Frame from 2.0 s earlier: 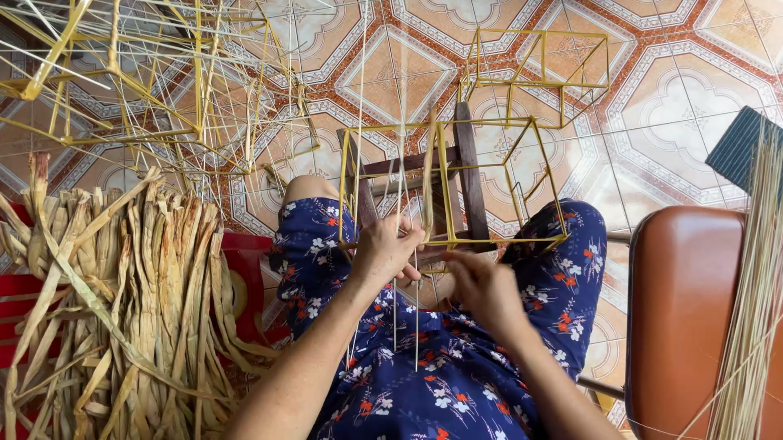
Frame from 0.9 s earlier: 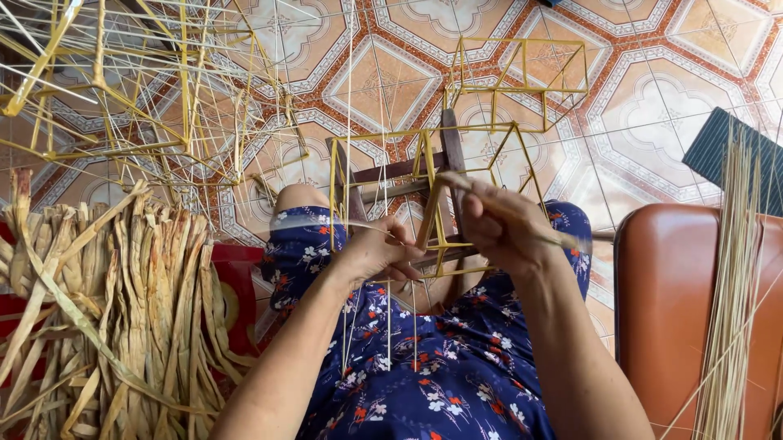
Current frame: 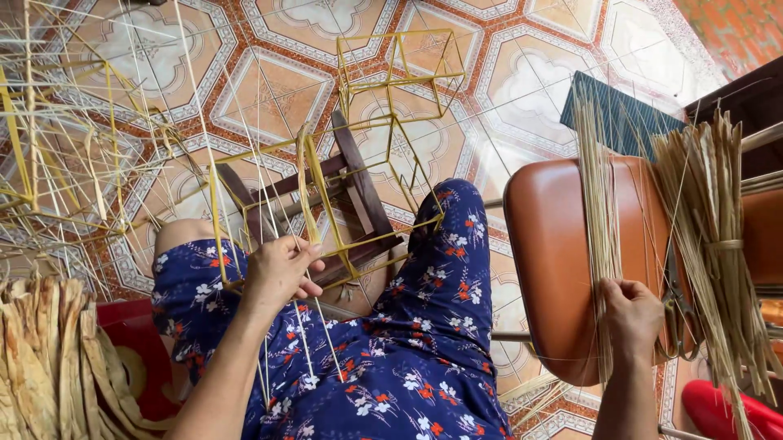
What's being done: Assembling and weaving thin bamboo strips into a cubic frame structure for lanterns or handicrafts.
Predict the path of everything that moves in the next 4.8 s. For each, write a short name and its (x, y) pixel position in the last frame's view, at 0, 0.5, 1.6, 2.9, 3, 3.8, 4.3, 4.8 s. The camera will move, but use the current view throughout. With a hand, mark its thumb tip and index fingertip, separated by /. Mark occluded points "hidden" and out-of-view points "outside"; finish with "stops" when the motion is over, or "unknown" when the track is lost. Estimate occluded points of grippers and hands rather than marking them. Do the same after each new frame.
flat dried fiber strip: (303, 189) (306, 191) (303, 191) (304, 191) (302, 191) (303, 195) (298, 186) (283, 186)
thin bamboo stick: hidden (613, 227) (650, 221) (620, 255) (610, 254) (647, 233) (400, 158) (381, 142)
right hand: (607, 282)/(610, 286) (620, 273)/(627, 276) (644, 269)/(648, 267) (726, 238)/(729, 228) (706, 238)/(708, 232) outside/(756, 238) (458, 118)/(445, 119) (414, 97)/(400, 99)

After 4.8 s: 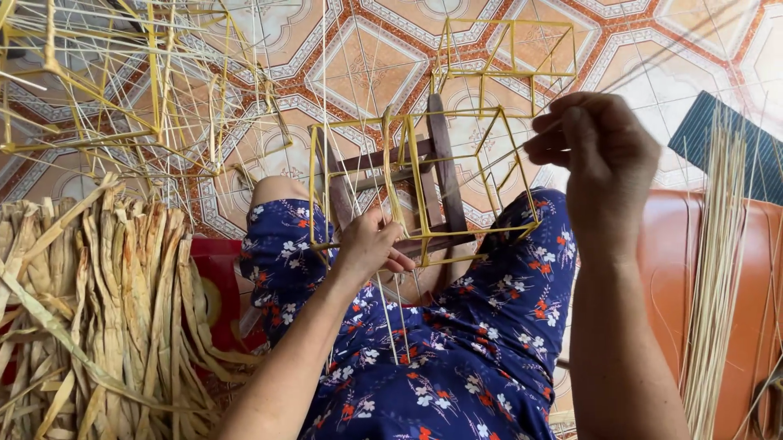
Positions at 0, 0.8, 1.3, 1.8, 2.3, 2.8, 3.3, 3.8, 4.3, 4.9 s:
flat dried fiber strip: (388, 169) (389, 160) (389, 159) (384, 162) (434, 254) (432, 174) (422, 252) (441, 251) (456, 192) (398, 174)
thin bamboo stick: (520, 147) (395, 184) (395, 183) (402, 183) (408, 180) (388, 160) (396, 182) (403, 168) (400, 168) (397, 155)
left hand: (397, 224)/(398, 229) (398, 218)/(398, 218) (398, 222)/(397, 219) (394, 225)/(406, 227) (412, 222)/(413, 230) (423, 225)/(412, 216) (416, 228)/(410, 242) (406, 230)/(410, 232) (425, 239)/(419, 227) (422, 233)/(415, 234)
right hand: (573, 106)/(557, 106) (399, 167)/(398, 178) (407, 178)/(407, 176) (393, 272)/(401, 237) (444, 254)/(438, 265) (460, 171)/(438, 170) (429, 269)/(428, 255) (454, 261)/(450, 275) (480, 194)/(464, 206) (500, 215)/(486, 223)

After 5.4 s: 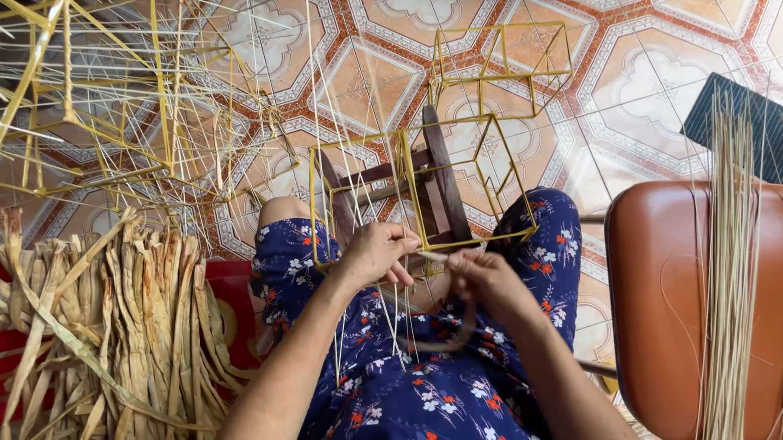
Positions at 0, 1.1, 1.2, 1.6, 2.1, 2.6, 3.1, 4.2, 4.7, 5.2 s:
flat dried fiber strip: (455, 262) (428, 247) (447, 259) (460, 216) (441, 228) (440, 225) (436, 226) (437, 216) (435, 210) (432, 208)
thin bamboo stick: hidden (385, 178) (385, 177) (388, 177) (390, 185) (393, 192) (390, 187) hidden (394, 178) (394, 177)
thin bamboo stick: hidden hidden hidden hidden (722, 287) (734, 294) (779, 281) hidden (458, 163) (440, 179)
left hand: (415, 246)/(419, 251) (428, 257)/(431, 242) (430, 258)/(433, 242) (438, 246)/(443, 247) (435, 246)/(432, 254) (434, 245)/(430, 249) (432, 243)/(427, 245) (434, 238)/(431, 238) (433, 235)/(430, 235) (432, 234)/(429, 228)
right hand: (454, 259)/(452, 272) (447, 250)/(445, 240) (456, 263)/(454, 263) (487, 212)/(462, 219) (717, 310)/(725, 311) (736, 328)/(736, 328) (770, 315)/(762, 310) outside (474, 133)/(475, 139) (442, 163)/(443, 170)

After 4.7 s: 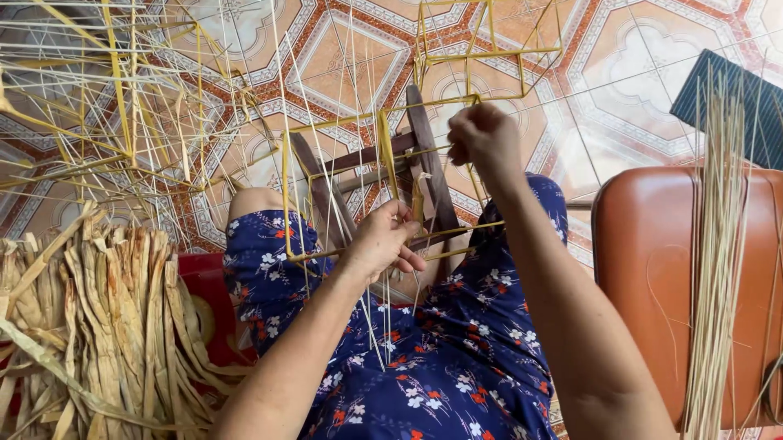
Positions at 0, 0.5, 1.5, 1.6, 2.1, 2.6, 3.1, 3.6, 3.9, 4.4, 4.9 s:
flat dried fiber strip: (417, 198) (414, 196) (448, 247) (447, 243) (440, 242) (460, 235) (444, 203) (437, 204) stops
thin bamboo stick: (440, 149) (422, 165) (415, 178) (416, 177) (403, 176) (401, 192) (413, 186) (409, 184) stops
thin bamboo stick: hidden hidden hidden hidden hidden hidden hidden hidden (719, 283) (768, 281) (726, 280)
left hand: (416, 223)/(413, 223) (415, 222)/(411, 216) (419, 221)/(424, 226) (420, 225)/(424, 225) (425, 224)/(418, 230) (422, 222)/(422, 223) (433, 223)/(430, 221) (432, 228)/(429, 242) stops
right hand: (455, 117)/(457, 124) (423, 150)/(425, 156) (458, 251)/(456, 265) (464, 247)/(460, 265) (455, 242)/(451, 224) (485, 230)/(472, 239) (481, 196)/(455, 195) (682, 313)/(696, 318) (720, 320)/(721, 316) (773, 321)/(767, 312) (726, 313)/(734, 316)

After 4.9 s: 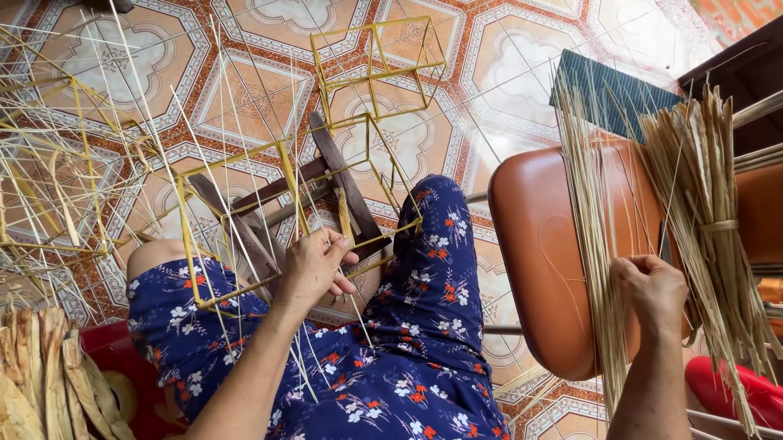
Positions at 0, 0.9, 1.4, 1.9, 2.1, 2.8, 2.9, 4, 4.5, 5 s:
flat dried fiber strip: (344, 214) (344, 214) (343, 213) (348, 208) (346, 204) (339, 216) (339, 217) (348, 245) (392, 242) (363, 249)
thin bamboo stick: (311, 199) (312, 199) (311, 198) (314, 195) (315, 195) (308, 183) (308, 184) (312, 186) (316, 184) (296, 193)
thin bamboo stick: (614, 232) (677, 226) (630, 215) (561, 186) (431, 171) (338, 186) (338, 187) (345, 190) (325, 190) (329, 191)
left hand: (346, 238)/(346, 248) (347, 237)/(347, 247) (346, 238)/(345, 246) (346, 235)/(347, 240) (345, 233)/(346, 237) (337, 229)/(342, 225) (336, 230)/(342, 225) (342, 235)/(354, 232) (350, 236)/(351, 236) (353, 232)/(353, 241)
right hand: (619, 261)/(626, 262) (776, 226)/(746, 230) (700, 203)/(689, 206) (678, 186)/(646, 182) (456, 151)/(453, 146) (341, 195)/(342, 200) (342, 198)/(342, 203) (358, 241)/(355, 208) (389, 240)/(387, 257) (380, 255)/(377, 226)

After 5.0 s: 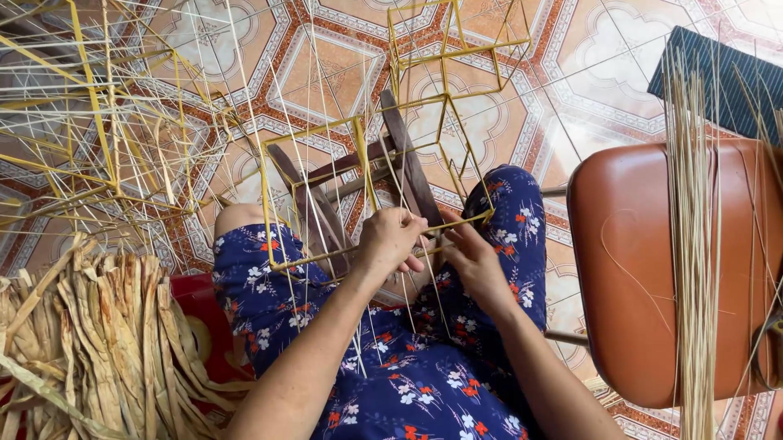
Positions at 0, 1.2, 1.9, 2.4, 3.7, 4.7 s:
flat dried fiber strip: (431, 238) (445, 174) (426, 188) (426, 188) (418, 171) (431, 245)
thin bamboo stick: hidden hidden hidden (716, 269) (435, 154) (426, 172)
left hand: (423, 220)/(421, 229) (438, 222)/(436, 227) (420, 227)/(419, 235) (420, 227)/(421, 236) (418, 214)/(422, 213) (417, 216)/(423, 210)
right hand: (448, 245)/(447, 216) (486, 181)/(460, 184) (612, 210)/(603, 199) (716, 296)/(719, 298) (437, 140)/(436, 147) (438, 242)/(440, 204)

